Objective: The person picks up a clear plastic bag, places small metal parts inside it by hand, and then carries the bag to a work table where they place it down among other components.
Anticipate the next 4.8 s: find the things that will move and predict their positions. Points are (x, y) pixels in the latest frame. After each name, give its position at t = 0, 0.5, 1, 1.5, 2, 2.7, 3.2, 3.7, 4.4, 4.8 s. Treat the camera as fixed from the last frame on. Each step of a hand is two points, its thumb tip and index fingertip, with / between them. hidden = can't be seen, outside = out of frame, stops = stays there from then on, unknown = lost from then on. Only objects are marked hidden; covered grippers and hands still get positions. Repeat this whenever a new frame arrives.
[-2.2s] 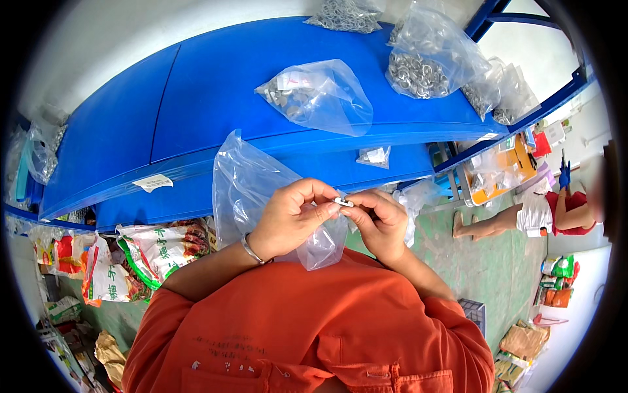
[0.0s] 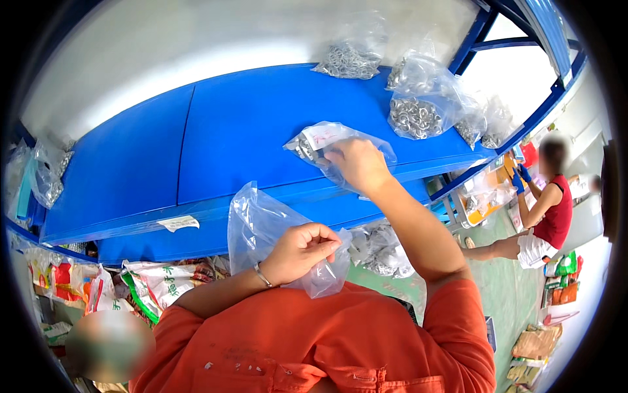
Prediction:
large clear plastic bag: (275, 234) (269, 237) (292, 230) (289, 234) (290, 234) (288, 233) (295, 240) (306, 245) (315, 253) (350, 279)
small clear bag of metal parts: (334, 152) (336, 151) (341, 146) (341, 146) (341, 146) (341, 146) (331, 135) (343, 134) (421, 270) (403, 339)
small metal part: hidden (353, 149) (358, 226) (348, 228) (351, 230) (397, 190) hidden hidden hidden hidden
left hand: (335, 243)/(337, 245) (328, 243)/(331, 243) (350, 230)/(352, 229) (339, 227)/(345, 233) (342, 230)/(347, 236) (337, 228)/(339, 234) (323, 234)/(323, 239) (306, 229)/(305, 233) (349, 282)/(360, 258) (387, 337)/(382, 332)
right hand: (332, 154)/(337, 153) (362, 149)/(360, 147) (369, 225)/(361, 225) (352, 239)/(350, 223) (354, 239)/(351, 230) (404, 175)/(396, 178) (330, 143)/(324, 132) (348, 167)/(349, 153) (387, 296)/(385, 290) (398, 350)/(404, 345)

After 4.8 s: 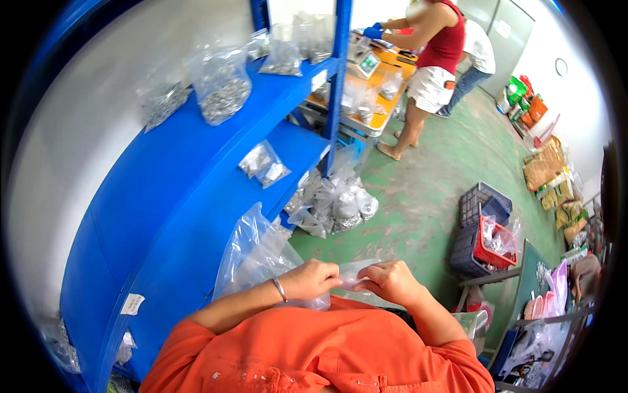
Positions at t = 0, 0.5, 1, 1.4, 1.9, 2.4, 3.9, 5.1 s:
large clear plastic bag: (260, 260) (382, 261) (459, 275) (466, 281) (479, 248) (464, 260) outside outside
small clear bag of metal parts: (357, 275) (446, 301) (449, 299) (458, 316) (460, 323) (438, 310) outside hidden
left hand: (340, 284)/(333, 282) (408, 246)/(411, 234) (462, 249)/(464, 231) (465, 249)/(459, 254) (484, 232)/(484, 234) (476, 259)/(482, 263) (482, 392)/outside outside
right hand: (362, 288)/(363, 279) (455, 290)/(459, 285) (450, 311)/(452, 305) (459, 322)/(462, 315) (473, 312)/(473, 318) (444, 287)/(447, 287) outside outside

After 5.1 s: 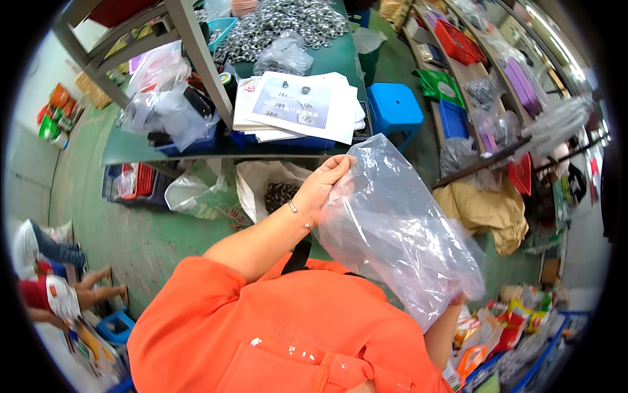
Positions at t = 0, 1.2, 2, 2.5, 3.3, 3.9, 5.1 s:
large clear plastic bag: (397, 231) (446, 153) (454, 103) (422, 63) (432, 95) (439, 85) (384, 109)
small clear bag of metal parts: (467, 275) (480, 217) (466, 82) (453, 86) (450, 92) (453, 60) (415, 58)
left hand: (345, 162)/(350, 164) (386, 124)/(387, 129) (453, 92)/(456, 72) (400, 103)/(395, 102) (449, 70)/(434, 54) (444, 96)/(437, 85) (413, 155)/(411, 151)
right hand: (448, 267)/(446, 250) (506, 191)/(502, 193) (459, 90)/(457, 87) (459, 58)/(461, 64) (443, 89)/(433, 87) (455, 68)/(455, 64) (397, 24)/(400, 31)

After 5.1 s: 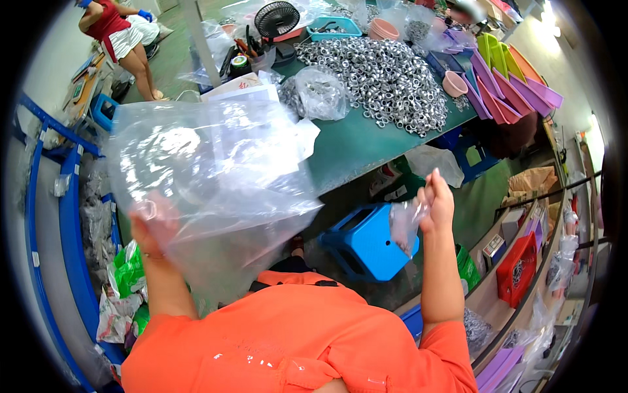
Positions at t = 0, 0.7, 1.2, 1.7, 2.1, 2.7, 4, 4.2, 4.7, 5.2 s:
large clear plastic bag: (216, 192) (196, 149) (220, 127) (185, 185) (150, 118) (309, 20) (384, 46) outside outside hidden
small clear bag of metal parts: (405, 224) (325, 141) (329, 141) stops
left hand: (130, 211)/(144, 216) (126, 185)/(140, 192) (120, 174)/(104, 147) (126, 184)/(121, 166) (100, 175)/(91, 176) (188, 52)/(173, 36) (337, 42)/(311, 4) (254, 62)/(219, 53) (219, 139)/(193, 144) (297, 177)/(278, 145)
right hand: (438, 170)/(430, 180) (318, 122)/(307, 124) (266, 146)/(247, 144) (260, 160)/(242, 152) (277, 123)/(253, 65) (386, 33)/(381, 40) (422, 47)/(418, 43) outside outside (349, 135)/(344, 128)

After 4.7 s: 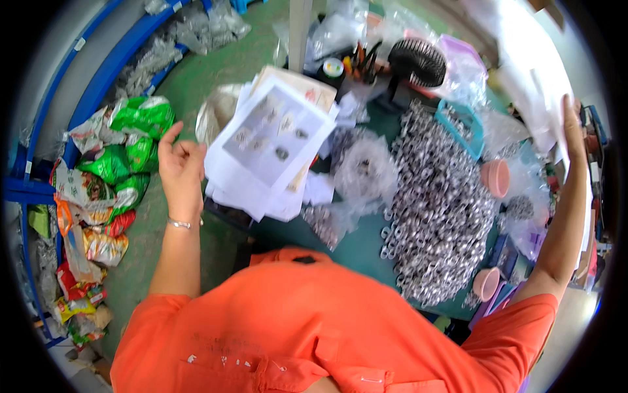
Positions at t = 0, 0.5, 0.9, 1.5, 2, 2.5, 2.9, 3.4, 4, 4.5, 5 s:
small clear bag of metal parts: (329, 223) (329, 222) (352, 242) (322, 345) (256, 366) (244, 370) (238, 378) (233, 389) (275, 382) hidden hidden
left hand: (201, 144)/(184, 125) (268, 217)/(281, 178) (274, 203)/(273, 166) (252, 206)/(284, 179) (281, 168)/(297, 155) (259, 253)/(275, 239) (198, 259)/(203, 254) (189, 275)/(189, 272) (206, 276)/(206, 275) (218, 297)/(222, 298) (259, 329)/(264, 326)
right hand: (563, 96)/(562, 100) (344, 235)/(350, 224) (370, 255)/(373, 253) (332, 360)/(321, 362) (259, 379)/(252, 376) (243, 381)/(236, 382) (236, 391)/outside outside outside (298, 387)/(297, 388) (336, 354)/(338, 355)

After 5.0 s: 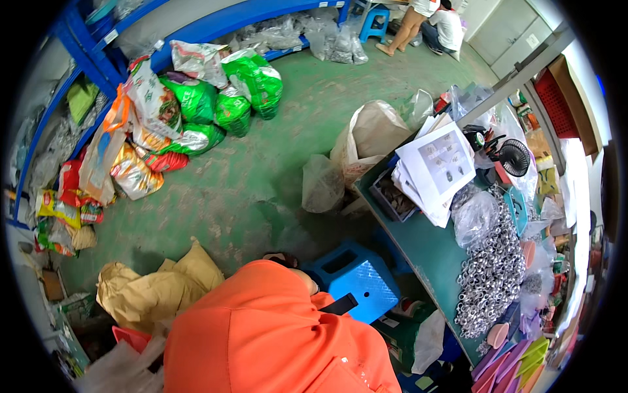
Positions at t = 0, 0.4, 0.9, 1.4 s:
left hand: (334, 326)/(333, 325) (348, 338)/(348, 336) (301, 320)/(300, 314) (304, 316)/(303, 311)

